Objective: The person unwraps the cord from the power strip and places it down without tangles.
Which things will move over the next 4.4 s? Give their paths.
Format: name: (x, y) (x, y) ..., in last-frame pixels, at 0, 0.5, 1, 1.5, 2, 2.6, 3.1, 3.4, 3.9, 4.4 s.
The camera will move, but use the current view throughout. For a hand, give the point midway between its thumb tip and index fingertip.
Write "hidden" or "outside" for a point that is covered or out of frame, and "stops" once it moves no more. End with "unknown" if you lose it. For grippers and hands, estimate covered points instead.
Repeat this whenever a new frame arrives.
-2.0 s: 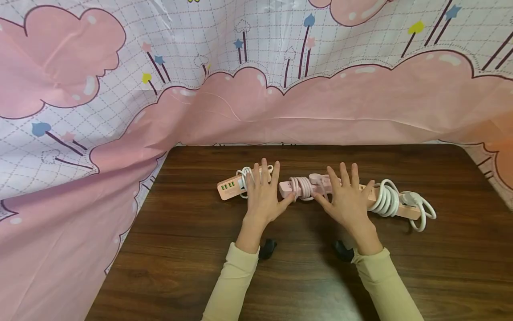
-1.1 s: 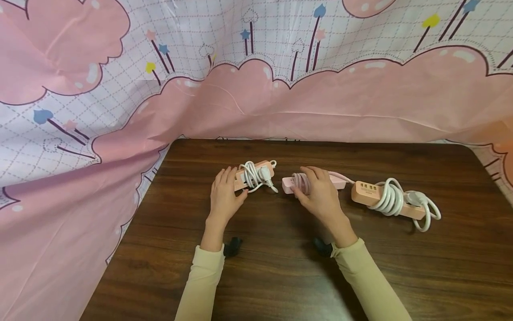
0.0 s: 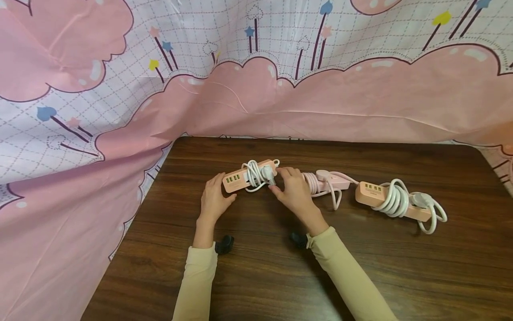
peach power strip with white cord: (249, 177) (250, 176) (250, 176) (248, 180) (243, 187) (265, 187) (296, 190) (309, 189) (325, 192) (328, 193)
left hand: (235, 183) (236, 181) (238, 180) (236, 186) (231, 193) (248, 193) (277, 193) (289, 193) (302, 193) (304, 194)
right hand: (276, 177) (274, 176) (275, 175) (277, 175) (276, 176) (294, 178) (322, 182) (337, 185) (353, 187) (356, 189)

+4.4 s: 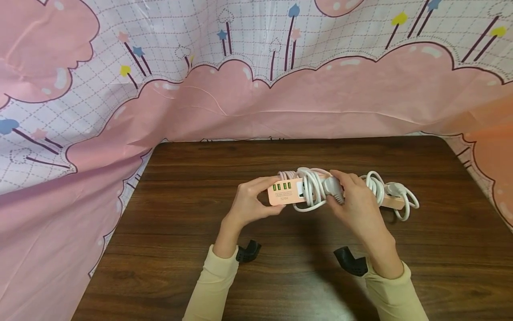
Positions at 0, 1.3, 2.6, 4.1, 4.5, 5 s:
peach power strip with white cord: (305, 189) (293, 179) (294, 178) (299, 185) (298, 187) (292, 186)
left hand: (284, 192) (274, 186) (271, 184) (274, 190) (271, 192) (265, 189)
right hand: (332, 183) (336, 195) (340, 235) (318, 206) (331, 195) (344, 198)

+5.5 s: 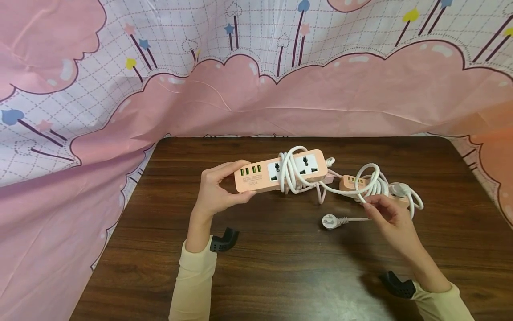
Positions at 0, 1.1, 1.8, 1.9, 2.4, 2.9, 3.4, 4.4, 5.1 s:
peach power strip with white cord: (281, 172) (277, 169) (280, 171) (281, 172) (287, 174) (291, 178) (290, 181) (286, 177) (288, 189)
left hand: (255, 178) (251, 176) (254, 177) (255, 177) (259, 179) (263, 182) (263, 184) (259, 181) (261, 188)
right hand: (366, 206) (377, 258) (370, 263) (370, 263) (349, 214) (311, 203) (334, 182) (344, 195) (406, 154)

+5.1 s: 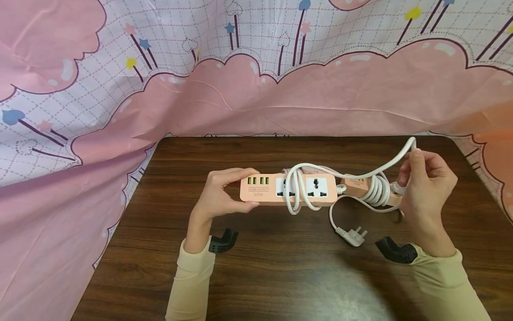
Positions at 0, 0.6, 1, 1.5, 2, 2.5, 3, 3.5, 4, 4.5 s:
peach power strip with white cord: (289, 189) (264, 170) (261, 166) (266, 169) (268, 169) (276, 174) (285, 177) (285, 181) (285, 183) (272, 166)
left hand: (261, 188) (240, 176) (237, 173) (241, 175) (242, 175) (248, 177) (256, 180) (257, 184) (256, 185) (248, 173)
right hand: (408, 154) (442, 186) (418, 222) (413, 261) (405, 269) (394, 261) (334, 214) (330, 208) (372, 181) (366, 225)

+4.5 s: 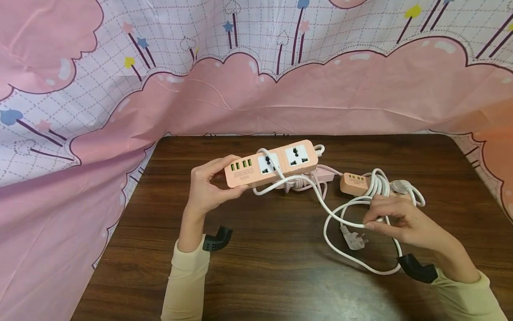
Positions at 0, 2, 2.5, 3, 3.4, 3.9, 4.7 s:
peach power strip with white cord: (271, 165) (240, 165) (197, 175) (170, 193) (164, 201) (163, 207) (165, 217)
left hand: (247, 173) (219, 174) (179, 185) (155, 205) (150, 213) (150, 217) (152, 230)
right hand: (365, 224) (502, 192) unknown

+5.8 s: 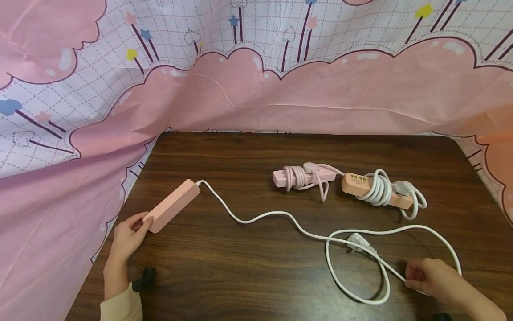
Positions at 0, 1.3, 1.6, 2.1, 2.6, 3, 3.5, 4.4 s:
left hand: (156, 215) (220, 182) (242, 177) (270, 172) (282, 173) stops
right hand: (408, 280) (369, 217) (358, 206) (338, 186) (329, 173) (323, 169) stops

